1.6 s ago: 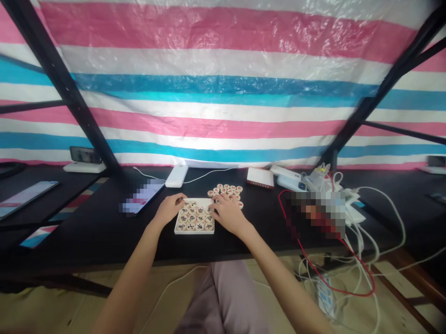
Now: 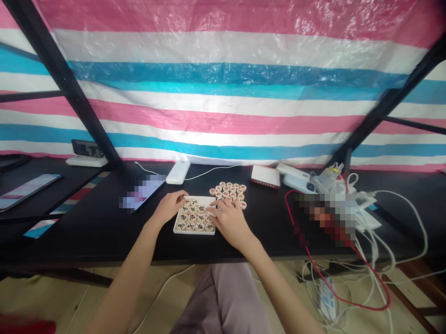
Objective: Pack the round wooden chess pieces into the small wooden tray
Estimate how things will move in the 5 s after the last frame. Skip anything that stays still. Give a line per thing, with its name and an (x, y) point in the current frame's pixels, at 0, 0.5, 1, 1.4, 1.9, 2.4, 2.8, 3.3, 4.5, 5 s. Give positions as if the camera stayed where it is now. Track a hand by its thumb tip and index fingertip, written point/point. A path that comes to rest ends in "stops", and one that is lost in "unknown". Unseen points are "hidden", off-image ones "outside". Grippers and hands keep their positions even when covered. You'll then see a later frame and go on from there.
round wooden chess piece: (201, 208) (206, 205) (245, 217) (242, 207) stops
round wooden chess piece: (209, 219) (209, 219) (209, 219) (209, 219) (209, 219) (209, 219) (227, 223) (228, 220) (231, 204) (231, 204)
right hand: (213, 214)/(208, 209) (208, 207)/(203, 208) (244, 216)/(244, 216) (245, 215)/(240, 208) (209, 219)/(208, 218) (210, 218)/(206, 219) (229, 215)/(226, 214) (228, 221)/(226, 219) (208, 224)/(203, 214) (200, 223)/(197, 219)

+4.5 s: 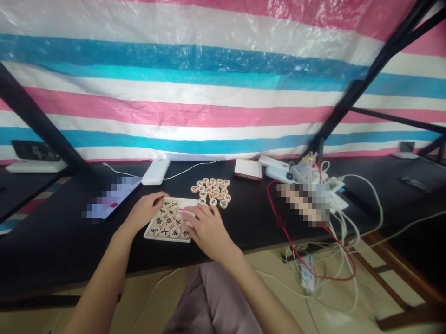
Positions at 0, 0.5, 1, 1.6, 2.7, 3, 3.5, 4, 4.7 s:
round wooden chess piece: (177, 224) (178, 221) (210, 211) (210, 207) (210, 207) hidden hidden hidden hidden
round wooden chess piece: (175, 233) (175, 233) (175, 233) (175, 233) (215, 212) (215, 211) (213, 210) (213, 210) hidden
round wooden chess piece: (185, 235) (185, 235) (185, 235) (185, 235) (185, 235) (185, 235) (185, 232) (186, 232) (207, 221)
right hand: (188, 226)/(183, 216) (180, 226)/(178, 221) (209, 212)/(211, 213) (181, 234)/(177, 230) (216, 213)/(218, 215) (190, 224)/(188, 222) (182, 236)/(181, 234) (187, 238)/(188, 233) (209, 216)/(205, 216)

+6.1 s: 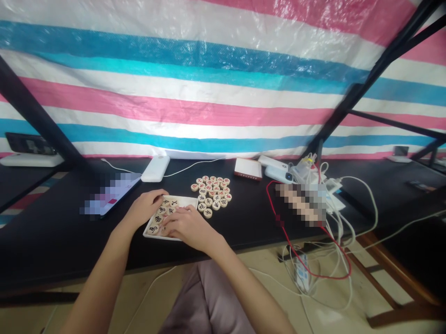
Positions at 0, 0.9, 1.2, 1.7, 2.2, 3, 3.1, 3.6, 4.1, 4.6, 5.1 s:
round wooden chess piece: (164, 230) (190, 220) (216, 214) (214, 212) (211, 211) (211, 211) (211, 211) hidden hidden hidden hidden
round wooden chess piece: (169, 220) (169, 220) (169, 220) (169, 220) (169, 219) (220, 213) stops
round wooden chess piece: (172, 211) (172, 211) (172, 211) (172, 211) (172, 211) (172, 211) (172, 211) (172, 211) (171, 209) (230, 196) (231, 198)
right hand: (167, 233)/(165, 237) (185, 228)/(188, 223) (217, 216)/(219, 216) (206, 218)/(202, 215) (169, 232)/(172, 225) (221, 214)/(223, 218) (221, 213)/(221, 216) (204, 217)/(200, 216) (172, 216)/(170, 216) (230, 199)/(227, 195) (235, 196)/(231, 186)

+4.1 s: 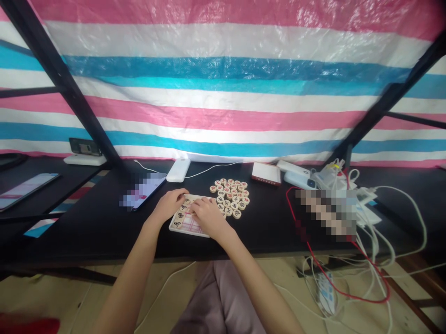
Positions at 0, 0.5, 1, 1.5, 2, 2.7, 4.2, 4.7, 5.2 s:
round wooden chess piece: (193, 207) (248, 198) (249, 200) (251, 200) hidden hidden hidden hidden hidden
round wooden chess piece: (195, 201) (195, 201) (195, 201) (195, 200) (239, 202) (258, 200) stops
round wooden chess piece: (188, 201) (188, 201) (188, 201) (188, 201) (188, 201) (188, 201) (255, 206) stops
right hand: (193, 213)/(191, 212) (249, 201)/(245, 197) (253, 199)/(249, 189) (195, 207)/(193, 204) (235, 200)/(234, 192) (215, 200)/(210, 196) (259, 207)/(257, 210) (199, 220)/(194, 213) (191, 214)/(191, 211)

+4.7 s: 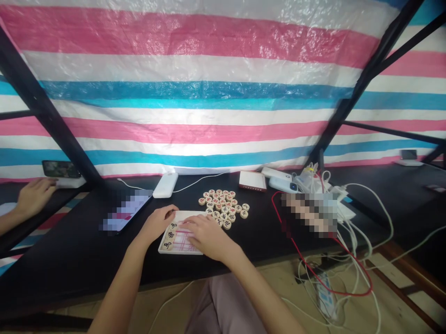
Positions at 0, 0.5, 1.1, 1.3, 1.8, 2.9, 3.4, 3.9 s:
round wooden chess piece: (173, 226) (178, 226) (238, 214) (239, 219) (239, 218) (239, 215) (239, 215) hidden
round wooden chess piece: (170, 235) (170, 235) (170, 235) (170, 235) (170, 235) (178, 234) (242, 226) hidden
right hand: (189, 236)/(183, 229) (180, 231)/(181, 228) (238, 214)/(238, 213) (242, 216)/(243, 219) (243, 223)/(241, 220) (177, 240)/(179, 239) (241, 227)/(242, 225) (228, 227)/(221, 221)

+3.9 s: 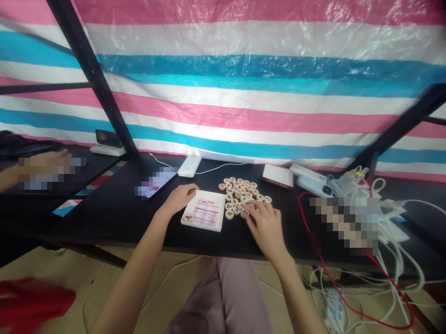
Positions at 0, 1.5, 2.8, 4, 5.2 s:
left hand: (195, 192)/(198, 194) (188, 186)/(194, 184) (190, 187)/(194, 187) stops
right hand: (246, 215)/(240, 208) (323, 219)/(316, 212) (375, 248)/(375, 240) (372, 248)/(373, 240) (346, 244)/(341, 233)

